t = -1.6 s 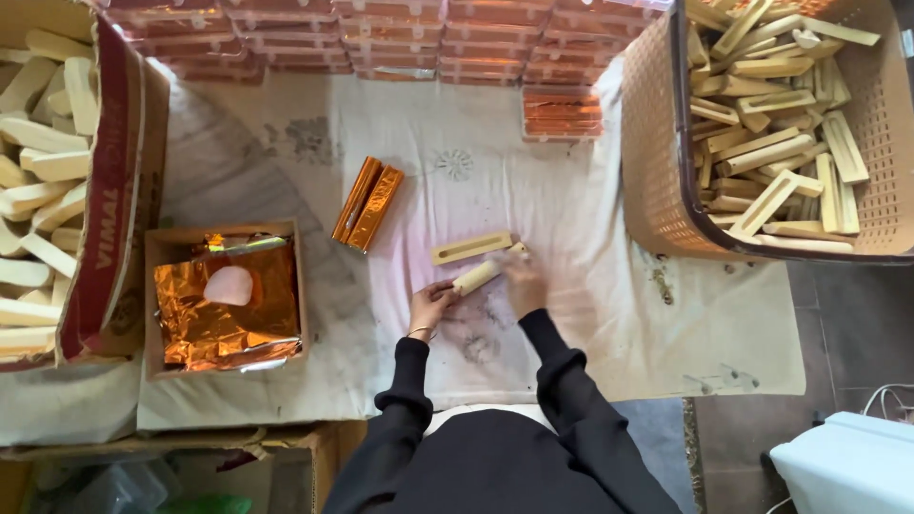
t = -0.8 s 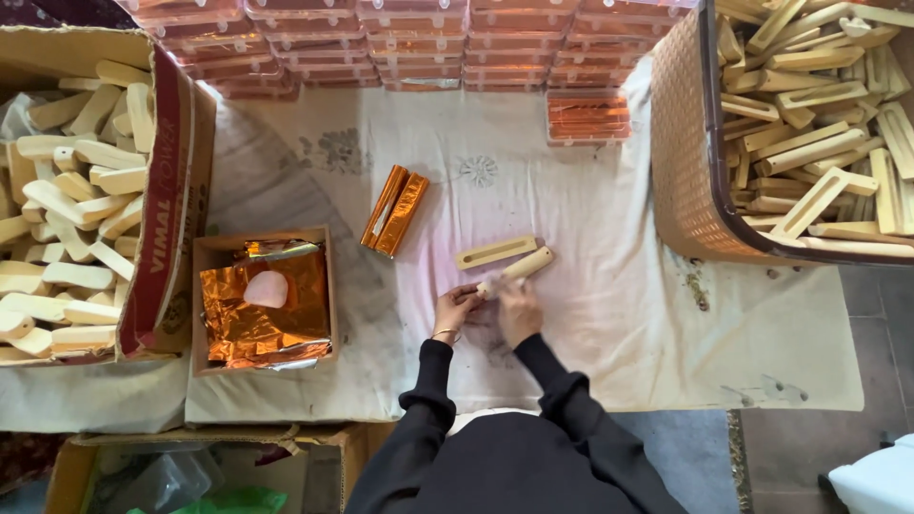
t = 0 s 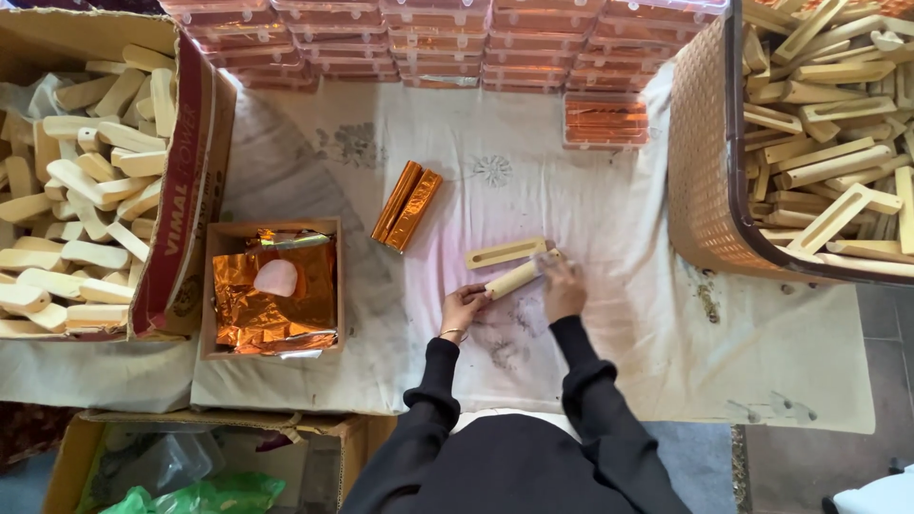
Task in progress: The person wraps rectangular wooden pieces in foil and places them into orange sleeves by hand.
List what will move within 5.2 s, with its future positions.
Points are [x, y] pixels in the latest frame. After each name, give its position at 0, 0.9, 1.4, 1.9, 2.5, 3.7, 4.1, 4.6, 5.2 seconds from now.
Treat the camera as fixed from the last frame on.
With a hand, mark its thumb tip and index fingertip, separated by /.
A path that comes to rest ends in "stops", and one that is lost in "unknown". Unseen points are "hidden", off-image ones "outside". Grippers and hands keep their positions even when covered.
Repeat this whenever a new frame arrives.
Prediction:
white wiping cloth: [544, 264] [503, 289] [499, 294] [542, 263] hidden [452, 385] [540, 261] [544, 261] [511, 283]
left hand: [488, 294]/[486, 286] [488, 295]/[487, 288] [487, 296]/[488, 289] [491, 299]/[485, 293] [490, 266]/[492, 267] [501, 293]/[494, 268] [502, 287]/[497, 274] [494, 286]/[498, 283] [494, 285]/[497, 283]
right hand: [550, 278]/[536, 258] [521, 304]/[501, 284] [513, 306]/[493, 285] [553, 278]/[538, 257] [459, 384]/[431, 340] [465, 390]/[451, 384] [547, 267]/[545, 250] [549, 276]/[535, 253] [521, 291]/[503, 274]

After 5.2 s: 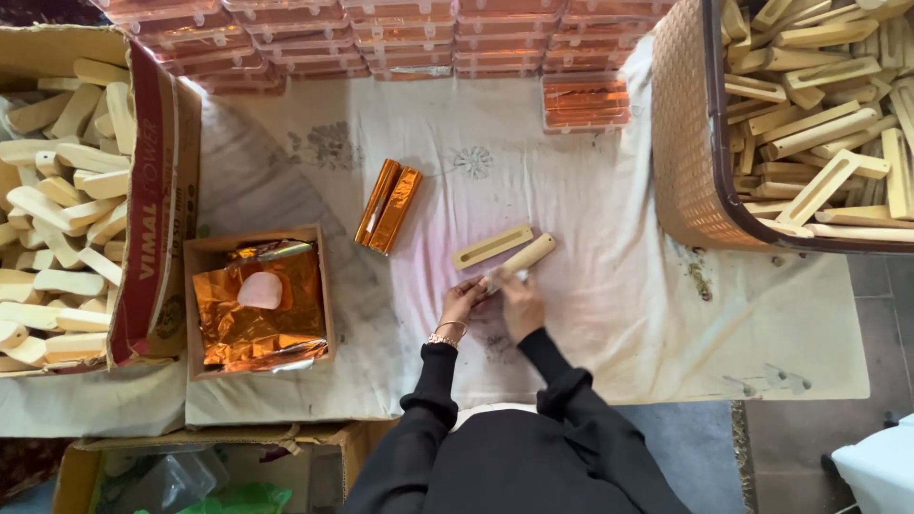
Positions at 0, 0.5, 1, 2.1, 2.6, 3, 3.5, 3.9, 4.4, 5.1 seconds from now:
white wiping cloth: [500, 280] [503, 275] [534, 256] [547, 249] [540, 251] [499, 282] [541, 258] [542, 295] [630, 229] [772, 122]
rounded wooden piece with hole: [521, 260] [524, 257] [513, 267] [516, 268] [512, 270] [527, 258] [519, 277] [547, 255] [665, 269] hidden
slotted wooden piece: [493, 246] [493, 246] [493, 246] [493, 246] [493, 246] [493, 246] [493, 246] [493, 267] [688, 244] hidden
left hand: [483, 281]/[486, 279] [483, 281]/[487, 277] [484, 280]/[488, 277] [484, 284]/[488, 279] [484, 284]/[487, 279] [484, 283]/[487, 279] [499, 296]/[498, 281] [460, 278]/[451, 255] [543, 310]/[549, 303] [486, 274]/[495, 275]
right hand: [510, 287]/[491, 271] [518, 287]/[501, 266] [539, 269]/[524, 250] [556, 260]/[542, 240] [549, 261]/[533, 243] [518, 289]/[498, 271] [538, 276]/[534, 249] [546, 259]/[540, 246] [642, 272]/[658, 276] [756, 118]/[777, 121]

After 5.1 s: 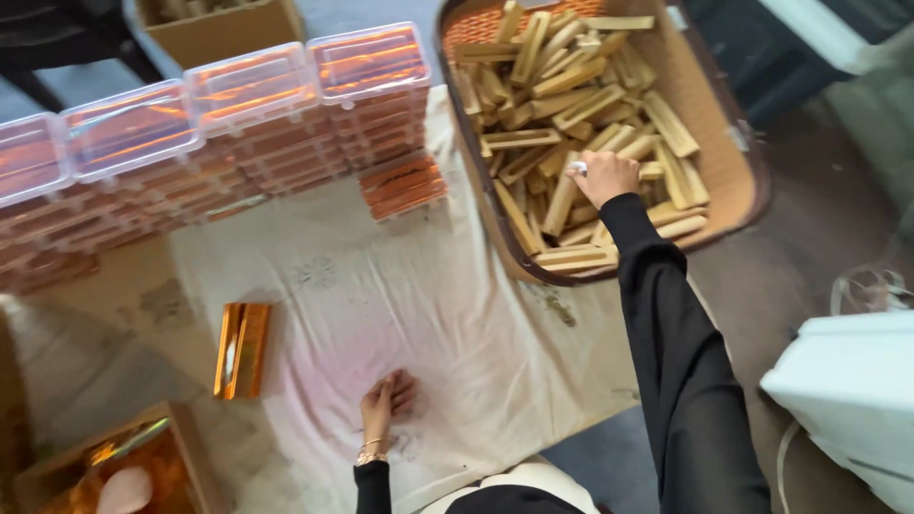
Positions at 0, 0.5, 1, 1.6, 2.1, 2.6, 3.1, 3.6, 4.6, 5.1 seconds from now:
white wiping cloth: [578, 167] [590, 130] [574, 177] [555, 187] [549, 184] [636, 223] [418, 441] [403, 447] [433, 403] [402, 386]
slotted wooden piece: hidden hidden [426, 360] [387, 419] [367, 395] [360, 373] [381, 389] [358, 326] [348, 325] [348, 325]
slotted wooden piece with hole: hidden hidden hidden hidden hidden [584, 160] [358, 362] [343, 354] [412, 345] [405, 344]
left hand: [389, 376]/[400, 371] [387, 378]/[398, 373] [404, 333]/[419, 318] [367, 409]/[378, 386] [347, 394]/[359, 367] [327, 376]/[341, 347] [359, 382]/[376, 364] [356, 369]/[326, 343] [418, 386]/[397, 365] [391, 395]/[382, 372]
right hand: [565, 168]/[582, 165] [587, 120]/[595, 130] [553, 168]/[560, 170] [552, 201]/[570, 191] [538, 200]/[561, 189] [604, 193]/[609, 202] [405, 453]/[408, 443] [387, 458]/[396, 443] [450, 411]/[423, 392] [416, 389]/[392, 380]

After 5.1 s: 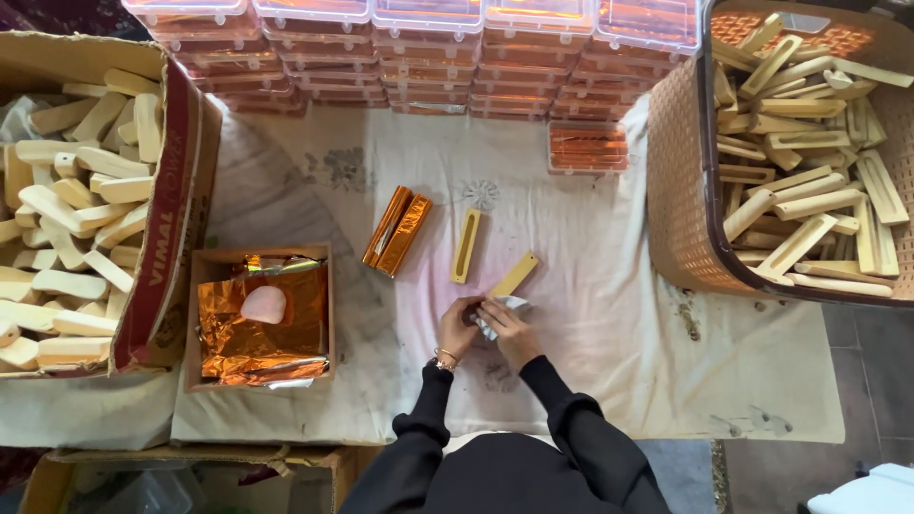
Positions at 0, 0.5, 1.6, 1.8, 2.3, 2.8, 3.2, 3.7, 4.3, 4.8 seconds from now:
white wiping cloth: [497, 314] [493, 311] [492, 304] [498, 299] [500, 304] [494, 299] [495, 299] [513, 284] [499, 301] [519, 277]
right hand: [507, 323]/[492, 305] [502, 311]/[484, 298] [481, 318]/[481, 304] [501, 309]/[488, 297] [504, 315]/[489, 299] [501, 314]/[485, 296] [502, 304]/[492, 291] [515, 294]/[505, 276] [510, 316]/[495, 295] [521, 297]/[506, 282]

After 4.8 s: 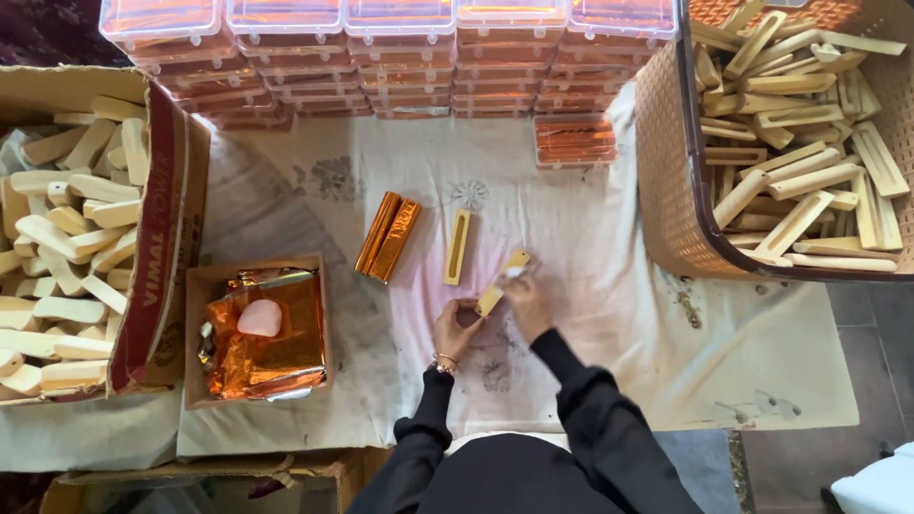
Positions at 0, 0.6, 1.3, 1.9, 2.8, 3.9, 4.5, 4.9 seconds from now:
white wiping cloth: [513, 276] [506, 283] [509, 279] [515, 262] [504, 292] [505, 260] [500, 259] [489, 307]
left hand: [484, 317]/[472, 303] [484, 316]/[472, 303] [483, 319]/[471, 305] [482, 318]/[471, 305] [488, 318]/[477, 300] [478, 306]/[487, 311] stops
right hand: [516, 296]/[500, 282] [512, 302]/[495, 286] [510, 295]/[496, 282] [516, 285]/[501, 267] [507, 316]/[493, 299] [504, 279]/[492, 265] [506, 256]/[501, 244] [499, 313]/[491, 298]

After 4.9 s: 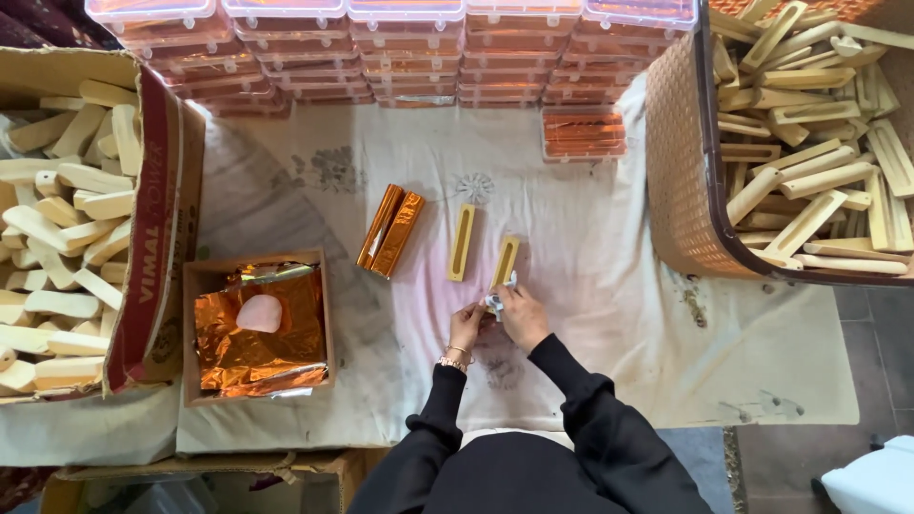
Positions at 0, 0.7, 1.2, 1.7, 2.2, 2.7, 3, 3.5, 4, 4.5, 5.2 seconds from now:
white wiping cloth: [494, 300] [505, 273] [506, 248] [497, 298] [497, 287] [513, 285] [518, 274] [521, 270] [508, 303] [502, 293] [492, 295]
left hand: [483, 300]/[492, 307] [482, 298]/[493, 301] [480, 303]/[489, 307] [482, 300]/[486, 294] [473, 296]/[490, 303] [484, 306]/[485, 294] [489, 310]/[489, 294] [492, 317]/[488, 297] [491, 313]/[490, 295] [484, 302]/[481, 292] [480, 301]/[480, 292]
right hand: [503, 305]/[496, 290] [507, 284]/[502, 266] [505, 256]/[502, 243] [498, 303]/[496, 288] [499, 304]/[487, 288] [512, 303]/[506, 289] [521, 283]/[514, 269] [525, 281]/[515, 266] [505, 306]/[507, 291] [508, 305]/[498, 285] [501, 305]/[486, 285]

